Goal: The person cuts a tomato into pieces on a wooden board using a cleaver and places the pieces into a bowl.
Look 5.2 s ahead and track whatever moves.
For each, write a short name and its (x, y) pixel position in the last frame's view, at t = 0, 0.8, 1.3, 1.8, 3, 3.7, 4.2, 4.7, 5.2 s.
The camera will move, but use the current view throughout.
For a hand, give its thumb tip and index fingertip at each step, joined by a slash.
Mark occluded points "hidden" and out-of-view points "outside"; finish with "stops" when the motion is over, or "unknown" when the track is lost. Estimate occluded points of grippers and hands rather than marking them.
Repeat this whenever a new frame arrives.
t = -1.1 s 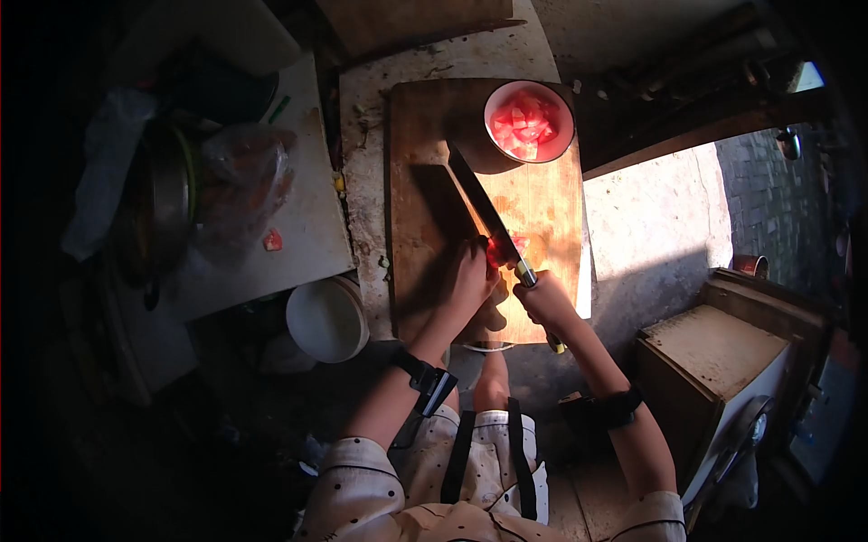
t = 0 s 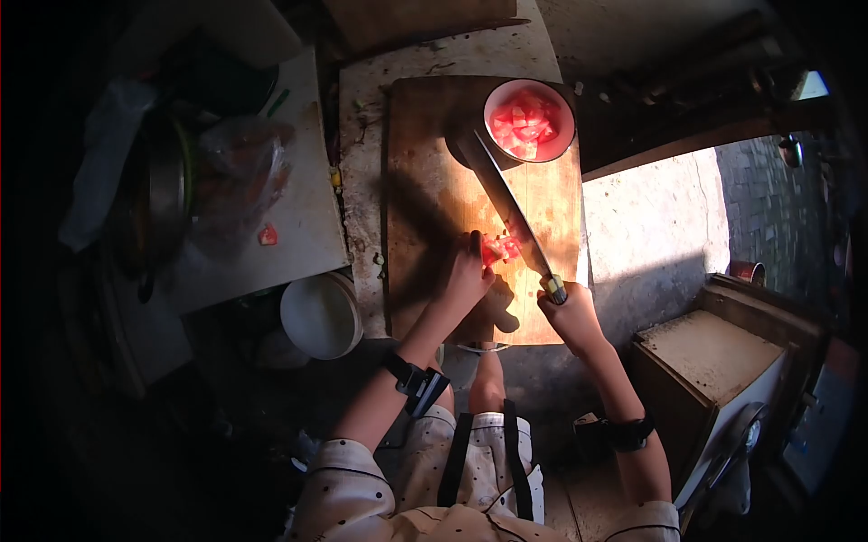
cleaver with yellow-black handle: (519, 225) (581, 269) (587, 278) (587, 281) (585, 288) (587, 291) (590, 299) stops
thin tomato chunk: hidden hidden hidden hidden (513, 170) (513, 170) (513, 170) (513, 170) (495, 172)
left hand: (487, 266)/(481, 237) (517, 262)/(527, 238) (506, 267)/(516, 240) (503, 254)/(509, 234) (498, 229)/(500, 206) (569, 184)/(579, 159) (555, 200)/(567, 187) (499, 186)/(487, 162) (502, 178)/(496, 150)
right hand: (541, 297)/(548, 303) (570, 342)/(573, 346) (578, 348)/(580, 353) (578, 349)/(581, 356) (579, 356)/(583, 363) (585, 359)/(588, 368) (586, 366)/(589, 374) (585, 366)/(590, 376) (584, 371)/(590, 383)

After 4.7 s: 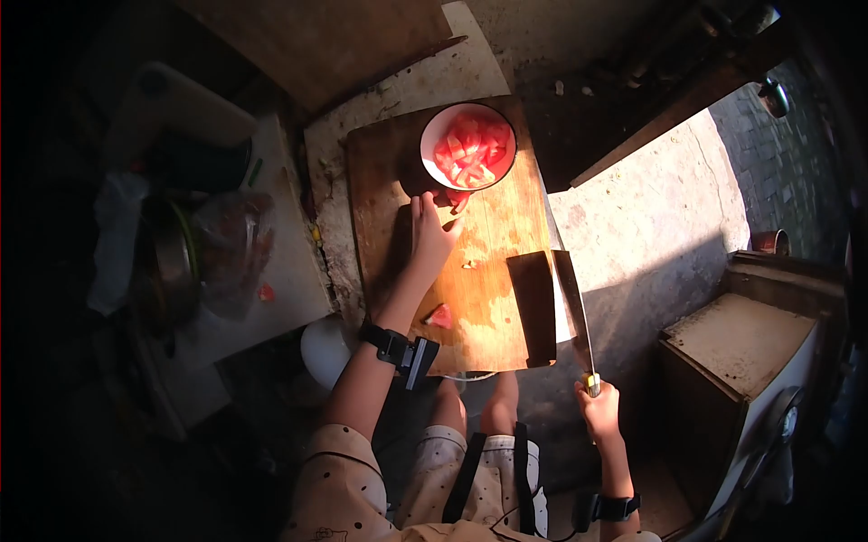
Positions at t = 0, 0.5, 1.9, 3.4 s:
cleaver with yellow-black handle: (575, 314) (576, 321) (442, 283) (560, 310)
tomato wedge: (438, 317) (438, 317) (446, 302) (428, 240)
thin tomato chunk: (457, 201) (435, 210) hidden hidden
left hand: (457, 217)/(439, 197) (447, 214)/(432, 188) (447, 310)/(434, 303) (443, 251)/(435, 228)
right hand: (578, 387)/(585, 396) (577, 391)/(585, 404) (469, 358)/(478, 363) (555, 386)/(562, 403)

